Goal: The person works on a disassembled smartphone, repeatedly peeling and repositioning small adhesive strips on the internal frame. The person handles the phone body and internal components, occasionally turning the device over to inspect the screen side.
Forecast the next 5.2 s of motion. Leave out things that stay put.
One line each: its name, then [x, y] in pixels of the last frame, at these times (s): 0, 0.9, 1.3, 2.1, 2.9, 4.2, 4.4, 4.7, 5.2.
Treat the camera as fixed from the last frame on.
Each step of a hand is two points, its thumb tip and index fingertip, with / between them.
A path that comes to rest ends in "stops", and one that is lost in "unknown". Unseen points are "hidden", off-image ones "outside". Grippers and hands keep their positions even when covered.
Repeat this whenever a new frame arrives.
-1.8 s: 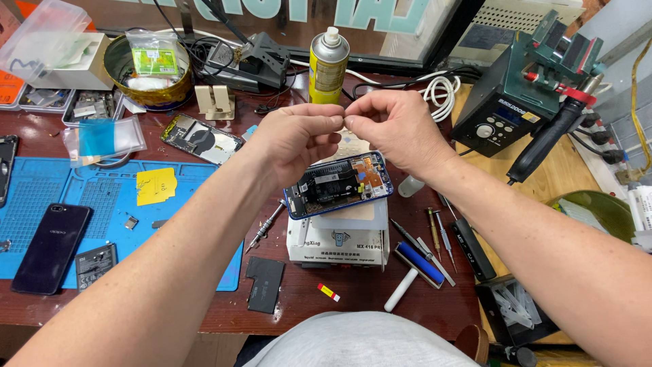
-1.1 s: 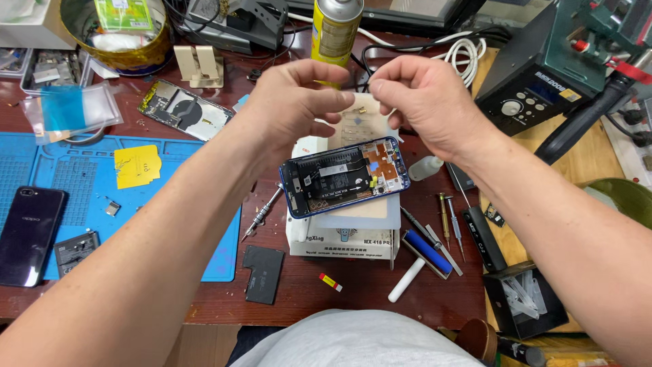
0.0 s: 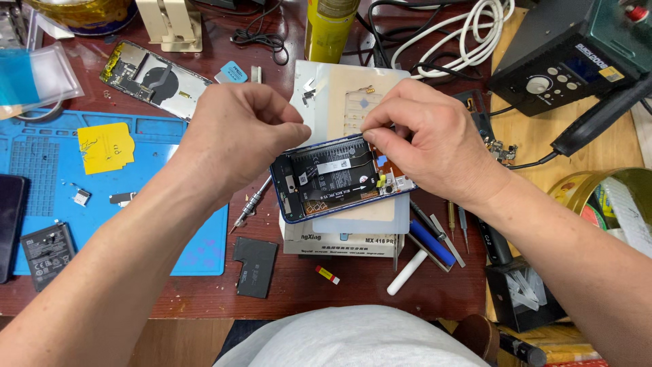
left hand: [304, 133]/[292, 134] [338, 134]/[336, 117] [337, 134]/[338, 118] [344, 138]/[334, 125] stops
right hand: [370, 136]/[370, 126] [365, 135]/[365, 128] [359, 135]/[360, 131] [364, 134]/[361, 127] [361, 136]/[359, 134] stops

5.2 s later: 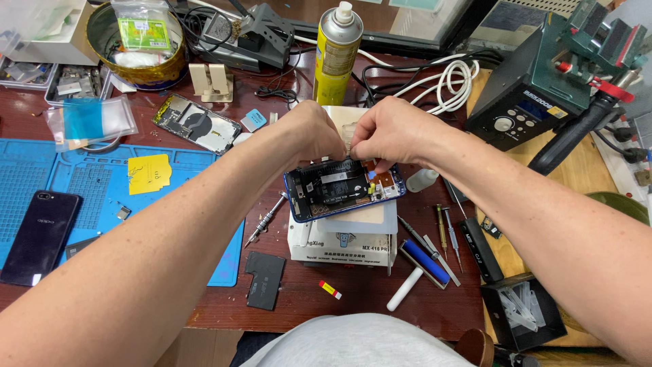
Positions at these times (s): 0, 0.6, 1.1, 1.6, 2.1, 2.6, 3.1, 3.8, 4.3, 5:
blue disassembled smartphone: [344, 188] [344, 188] [344, 188] [344, 188] [344, 188] [344, 188] [344, 188] [345, 184] [361, 181] [408, 146]
left hand: [341, 159]/[336, 152] [342, 158]/[333, 153] [342, 159]/[333, 152] [341, 157]/[334, 152] [342, 158]/[334, 152] [343, 158]/[339, 152] [340, 161]/[340, 155] [312, 169]/[311, 173] [323, 166]/[325, 171] [367, 126]/[393, 83]
right hand: [356, 156]/[357, 156] [357, 157]/[359, 157] [354, 157]/[359, 156] [357, 156]/[357, 155] [354, 156]/[357, 155] [359, 155]/[360, 154] [356, 151]/[355, 145] [388, 126]/[380, 117] [426, 133]/[399, 132] [516, 51]/[461, 37]

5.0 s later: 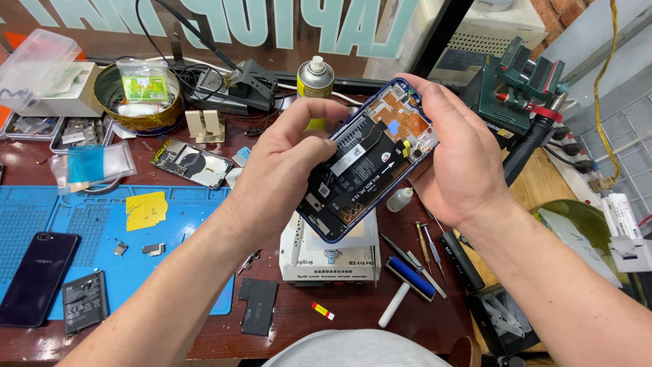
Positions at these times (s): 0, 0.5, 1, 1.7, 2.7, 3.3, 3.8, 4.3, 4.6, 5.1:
blue disassembled smartphone: [365, 161] [357, 171] [358, 176] [338, 196] [338, 210] [338, 198] [345, 181] [361, 155] [359, 154] [356, 135]
left hand: [330, 148]/[349, 114] [320, 159]/[345, 130] [326, 161]/[344, 136] [315, 182]/[331, 168] [315, 196]/[332, 185] [328, 162]/[357, 174] [345, 175]/[364, 157] [391, 180]/[350, 118] [391, 179]/[344, 115] [394, 167]/[317, 97]
right hand: [436, 85]/[398, 78] [425, 95]/[384, 87] [424, 98]/[384, 93] [385, 149]/[365, 140] [380, 169]/[364, 164] [385, 154]/[367, 145] [389, 128]/[384, 111] [388, 125]/[391, 96] [387, 127]/[390, 104] [379, 146]/[374, 141]

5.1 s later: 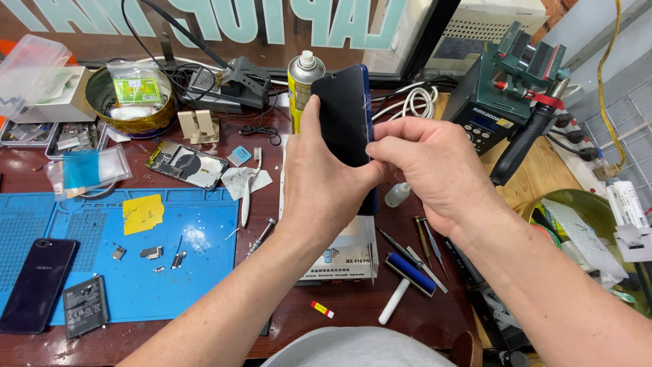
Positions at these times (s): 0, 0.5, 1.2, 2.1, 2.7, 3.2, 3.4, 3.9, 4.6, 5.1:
left hand: [388, 166]/[309, 96] [402, 161]/[328, 100] [401, 152]/[346, 106] [393, 172]/[312, 86] [402, 161]/[311, 91] [391, 153]/[309, 88] [386, 155]/[315, 94] [387, 154]/[310, 90] [384, 157]/[315, 79] [392, 149]/[315, 100]
right hand: [372, 145]/[367, 139] [382, 130]/[376, 125] [377, 129]/[386, 86] [389, 120]/[397, 85] [397, 114]/[393, 105] [377, 130]/[374, 117] [377, 132]/[372, 122] [378, 134]/[375, 119] [380, 129]/[384, 129] [399, 121]/[407, 130]

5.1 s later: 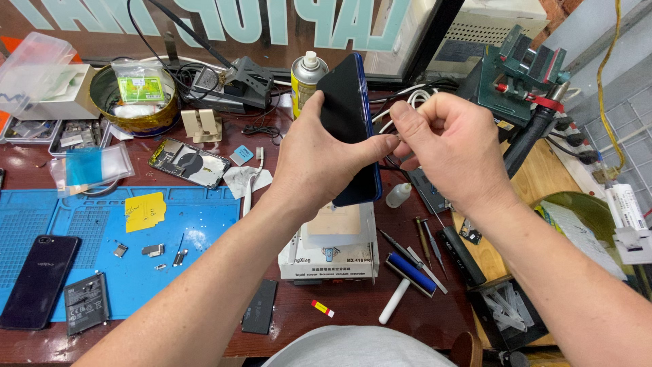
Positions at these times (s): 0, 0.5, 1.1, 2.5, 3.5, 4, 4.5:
blue disassembled smartphone: [349, 127] [361, 133] [358, 140] [358, 132] [363, 133] stops
left hand: [393, 147]/[317, 98] [407, 161]/[327, 90] [399, 175]/[325, 97] [379, 171]/[328, 82] [385, 170]/[334, 82] [398, 169]/[324, 99] [393, 146]/[350, 105]
right hand: [400, 119]/[408, 128] [399, 95]/[389, 82] [385, 110]/[382, 105] [394, 109]/[394, 101] [396, 106]/[393, 104] [392, 113]/[391, 114] [409, 91]/[404, 81]

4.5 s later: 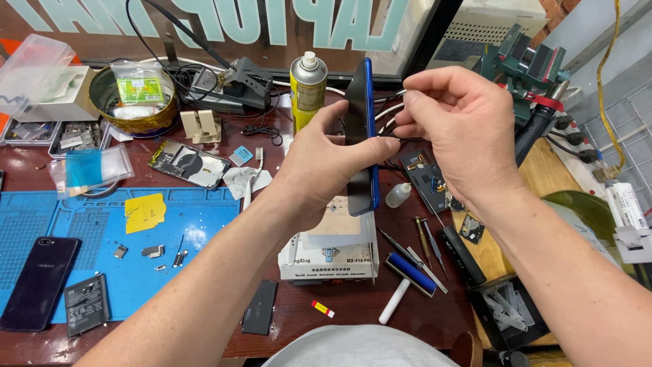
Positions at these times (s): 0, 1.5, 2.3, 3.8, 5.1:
blue disassembled smartphone: [362, 136] [326, 211] stops
left hand: [393, 146]/[350, 104] [321, 193]/[322, 193] [313, 197]/[330, 189] [309, 199]/[332, 189] [310, 199]/[332, 183]
right hand: [408, 91]/[403, 81] [387, 169]/[386, 168] [368, 181]/[364, 169] [367, 183]/[360, 172] [364, 185]/[339, 178]

